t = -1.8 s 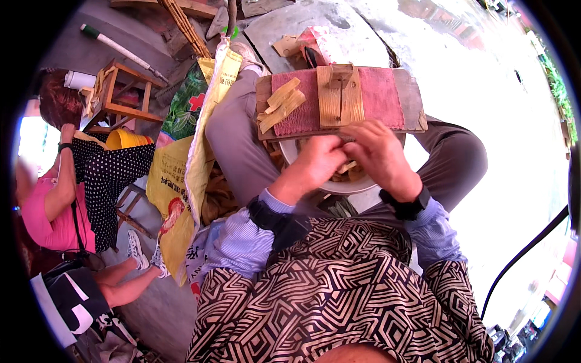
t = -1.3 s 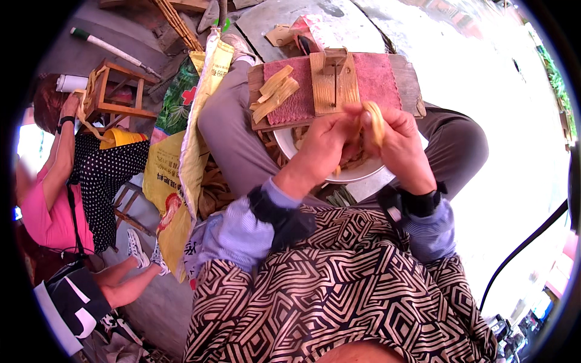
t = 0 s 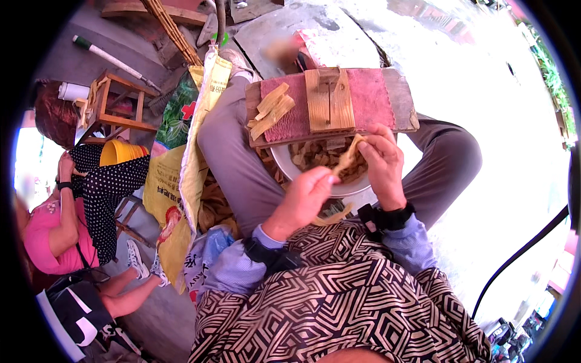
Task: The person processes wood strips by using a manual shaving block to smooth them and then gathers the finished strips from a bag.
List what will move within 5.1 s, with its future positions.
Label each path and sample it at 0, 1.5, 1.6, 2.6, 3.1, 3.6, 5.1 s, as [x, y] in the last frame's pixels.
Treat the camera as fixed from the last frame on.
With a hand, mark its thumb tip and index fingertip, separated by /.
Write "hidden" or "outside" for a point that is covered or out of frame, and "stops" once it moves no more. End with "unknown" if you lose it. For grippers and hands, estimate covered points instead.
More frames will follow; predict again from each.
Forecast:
short tan strip: [347, 157] [336, 149] [334, 154] [346, 150] [350, 144] [340, 143] [331, 137]
left hand: [334, 175]/[336, 183] [329, 130]/[328, 141] [324, 128]/[322, 138] [337, 155]/[341, 139] [347, 143]/[340, 140] [330, 157]/[339, 164] [335, 153]/[347, 150]
right hand: [368, 141]/[368, 134] [343, 139]/[346, 145] [341, 146]/[343, 153] [346, 145]/[329, 151] [343, 155]/[341, 152] [371, 132]/[370, 125] [334, 187]/[328, 179]

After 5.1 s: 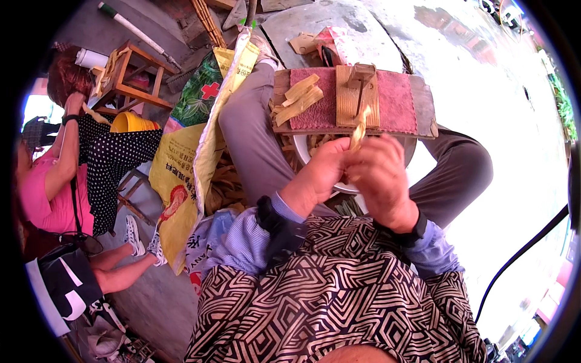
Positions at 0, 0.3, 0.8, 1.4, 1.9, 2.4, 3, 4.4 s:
short tan strip: [359, 132] [359, 149] [366, 145] [361, 148] [361, 156] [366, 156] [368, 166] [370, 115]
left hand: [360, 148]/[371, 148] [352, 152]/[348, 148] [364, 150]/[363, 145] [357, 151]/[360, 146] [344, 149]/[346, 141] [363, 166]/[366, 161] [360, 171]/[354, 174] [355, 117]/[353, 114]
right hand: [356, 182]/[352, 172] [364, 152]/[361, 152] [373, 138]/[373, 141] [360, 153]/[357, 148] [365, 154]/[355, 146] [371, 164]/[366, 150] [381, 173]/[381, 163] [386, 119]/[383, 120]

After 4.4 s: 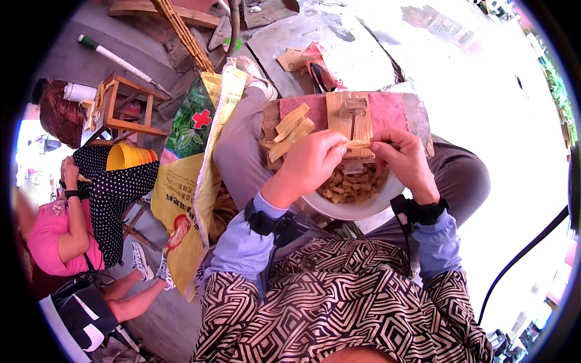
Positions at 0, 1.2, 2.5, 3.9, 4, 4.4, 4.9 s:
bunch of long tan strips: hidden [225, 208] [225, 208] [228, 206] [227, 209] [177, 273] [322, 199]
left hand: [344, 149]/[342, 144] [345, 221]/[341, 217] [233, 192]/[234, 190] [250, 202]/[244, 193] [249, 207]/[243, 199] [241, 224]/[228, 224] [447, 307]/[418, 301]
right hand: [373, 147]/[371, 146] [361, 193]/[361, 191] [373, 152]/[375, 141] [353, 210]/[347, 200] [354, 210]/[348, 199] [347, 202]/[338, 190] [307, 240]/[293, 203]

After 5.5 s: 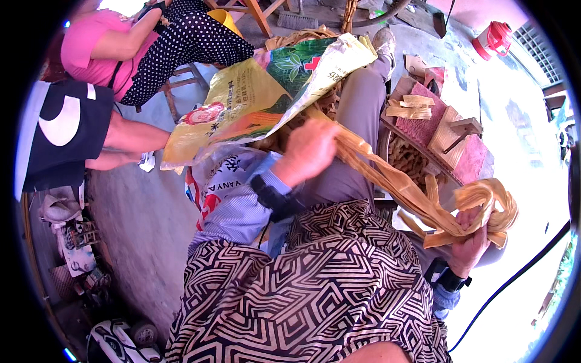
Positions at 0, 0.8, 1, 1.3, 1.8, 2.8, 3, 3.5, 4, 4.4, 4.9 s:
bunch of long tan strips: [436, 211] [418, 217] [407, 205] [378, 176] [322, 117] [342, 157] [432, 180] [423, 184] [383, 162] [398, 200] [429, 206]
left hand: [333, 140]/[334, 134] [289, 148]/[290, 141] [287, 144]/[287, 139] [275, 131]/[277, 128] [372, 164]/[386, 130] [430, 255]/[459, 237] [399, 171]/[409, 118] [374, 213]/[395, 166] [365, 154]/[373, 130] [378, 216]/[376, 207] [474, 249]/[486, 230]
right hand: [481, 215]/[476, 211] [458, 243]/[457, 242] [456, 233]/[457, 230] [435, 195]/[432, 186] [401, 236]/[416, 154] [396, 195]/[392, 174] [495, 213]/[490, 195] [479, 206]/[489, 176] [404, 219]/[408, 192] [426, 208]/[426, 189] [483, 220]/[489, 203]

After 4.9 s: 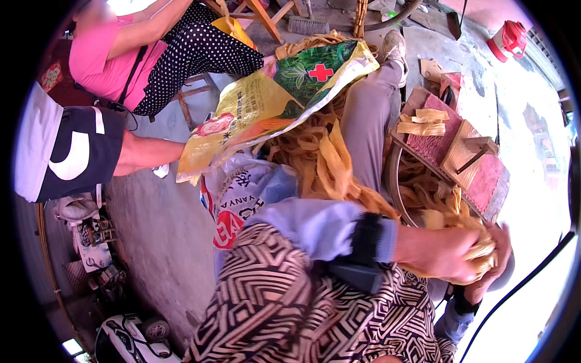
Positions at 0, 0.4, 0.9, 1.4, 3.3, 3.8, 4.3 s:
bunch of long tan strips: [436, 227] [448, 231] [533, 232] [421, 205] [445, 223] [413, 200] [407, 194]
left hand: [473, 277]/[488, 258] [374, 210]/[385, 197] [529, 282]/[540, 270] [415, 197]/[416, 187] [438, 216]/[445, 209] [413, 199]/[414, 195] [341, 189]/[346, 147]
right hand: [489, 243]/[497, 225] [517, 267]/[524, 240] [473, 243]/[483, 227] [449, 227]/[468, 218] [466, 226]/[471, 216] [421, 215]/[426, 199] [434, 222]/[445, 195]

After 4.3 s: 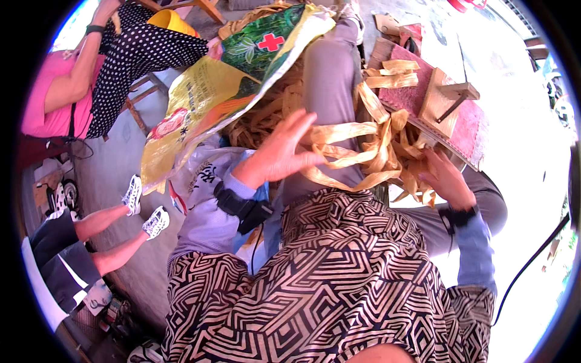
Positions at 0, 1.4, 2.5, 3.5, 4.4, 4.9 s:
bunch of long tan strips: [386, 152] [375, 161] [441, 161] [390, 146] [425, 136] [425, 136]
long flat tan strip: hidden hidden hidden [290, 110] [352, 149] [370, 161]
left hand: [315, 162]/[311, 115] [241, 98]/[241, 86] [406, 194]/[427, 165] [214, 96]/[219, 91] [326, 171]/[319, 165] [261, 125]/[263, 132]
right hand: [420, 178]/[426, 148] [400, 182]/[395, 166] [547, 213]/[549, 196] [410, 166]/[419, 159] [401, 180]/[395, 168] [502, 211]/[492, 202]

